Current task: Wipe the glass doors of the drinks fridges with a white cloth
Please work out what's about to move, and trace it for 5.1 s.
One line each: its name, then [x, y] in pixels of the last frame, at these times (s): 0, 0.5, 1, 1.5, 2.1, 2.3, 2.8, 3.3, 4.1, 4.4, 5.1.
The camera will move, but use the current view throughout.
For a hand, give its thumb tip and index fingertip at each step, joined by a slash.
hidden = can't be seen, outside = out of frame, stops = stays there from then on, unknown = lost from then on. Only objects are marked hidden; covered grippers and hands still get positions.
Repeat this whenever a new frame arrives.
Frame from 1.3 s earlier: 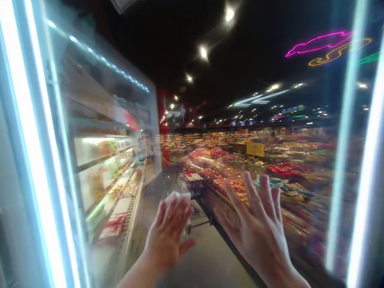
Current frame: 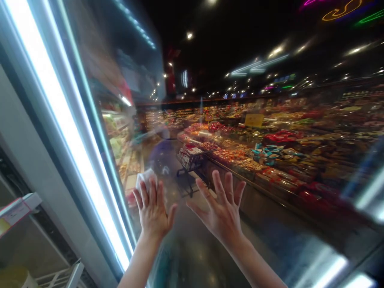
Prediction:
white cloth: [147, 182] [211, 166] [328, 170] [382, 169] [250, 162] [218, 165] [217, 130] [185, 185] [235, 147] [334, 96] [381, 133]
left hand: [176, 203]/[161, 184] [236, 205]/[237, 184] [337, 195]/[351, 170] [242, 204]/[258, 186] [196, 200]/[193, 185] [175, 190]/[167, 175] [164, 184]/[155, 166] [164, 184]/[155, 165] [194, 179]/[192, 157] [228, 172]/[236, 146] [294, 163]/[312, 135]
right hand: [190, 201]/[198, 181] [260, 190]/[288, 170] outside [313, 182]/[367, 156] [229, 191]/[238, 167] [209, 199]/[208, 169] [190, 187]/[194, 153] [195, 219]/[182, 190] [228, 193]/[227, 155] [270, 164]/[306, 114] [361, 176]/outside

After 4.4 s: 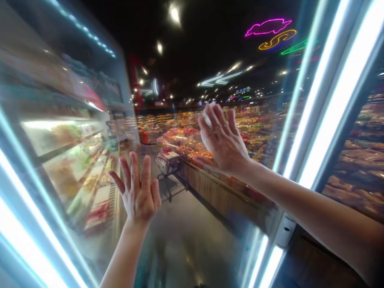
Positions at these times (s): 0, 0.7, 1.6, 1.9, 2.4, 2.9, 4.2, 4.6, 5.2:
white cloth: [210, 118] [249, 143] [183, 118] [133, 159] [71, 115] [1, 48] [272, 98] [298, 139] [249, 170]
left hand: [154, 180]/[147, 159] [203, 168]/[204, 146] [144, 163]/[139, 140] [116, 168]/[103, 144] [60, 177]/[27, 155] [52, 185]/[9, 165] [181, 168]/[180, 144] [219, 173]/[233, 149] [182, 203]/[195, 187]
right hand: [186, 170]/[193, 132] [244, 175]/[247, 139] [182, 166]/[174, 126] [146, 186]/[122, 148] [89, 167]/[56, 127] [39, 146]/outside [223, 148]/[245, 104] [253, 164]/[288, 132] [222, 195]/[239, 169]

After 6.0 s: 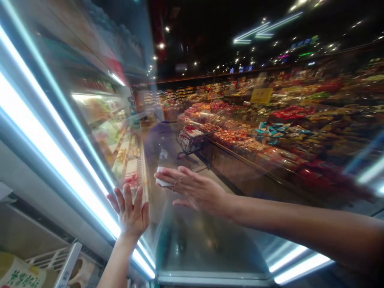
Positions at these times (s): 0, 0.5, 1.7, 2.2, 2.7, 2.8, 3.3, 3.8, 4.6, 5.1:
white cloth: [164, 177] [162, 219] [373, 194] outside [352, 88] [233, 151] [94, 53] hidden hidden hidden
left hand: [145, 201]/[141, 190] [143, 214]/[137, 203] [258, 204]/[282, 190] [262, 201]/[286, 185] [202, 190]/[214, 174] [183, 187]/[190, 171] [83, 113]/outside unknown
right hand: [180, 206]/[159, 193] [172, 225]/[156, 218] [329, 197]/[382, 176] [362, 172]/outside [272, 161]/[328, 104] [239, 187]/[244, 147] [134, 96]/[69, 21] unknown

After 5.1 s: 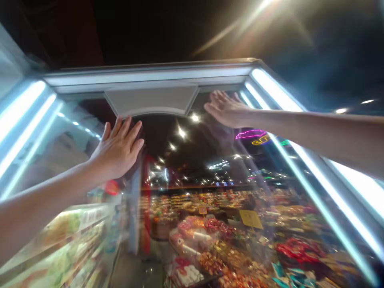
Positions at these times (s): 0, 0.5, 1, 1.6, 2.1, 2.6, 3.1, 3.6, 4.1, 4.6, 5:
white cloth: [221, 101] [80, 133] [89, 108] [139, 187] [247, 187] [217, 175] [49, 252] outside hidden outside outside
left hand: [139, 138]/[136, 122] [55, 139]/[63, 127] [40, 141]/[47, 125] [118, 151]/[117, 131] [216, 191]/[205, 158] outside outside unknown
right hand: [195, 109]/[201, 97] [71, 137]/[84, 116] [56, 123]/[77, 106] [148, 209]/[141, 159] [254, 237]/[228, 167] [206, 262]/[190, 183] outside/[13, 280] outside unknown

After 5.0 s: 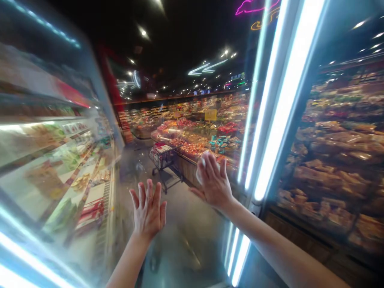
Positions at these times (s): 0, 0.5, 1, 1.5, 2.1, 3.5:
white cloth: [204, 166] [210, 185] [197, 250] [170, 263] [181, 257] [205, 270]
left hand: [163, 200]/[159, 186] [162, 223]/[161, 214] [169, 281]/[168, 284] [152, 284]/outside [164, 287]/outside [185, 277]/[191, 279]
right hand: [188, 190]/[198, 166] [193, 201]/[211, 183] [186, 262]/[195, 242] [167, 285]/[166, 269] [176, 285]/[177, 268] [204, 275]/[208, 266]

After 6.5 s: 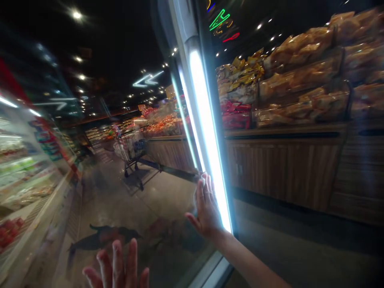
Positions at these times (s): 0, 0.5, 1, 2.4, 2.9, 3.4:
white cloth: [201, 189] [203, 194] [154, 240] outside [150, 201] [175, 162]
right hand: [183, 226]/[200, 193] [184, 224]/[198, 190] [150, 258]/[156, 219] outside [154, 212]/[147, 185] [157, 200]/[165, 166]

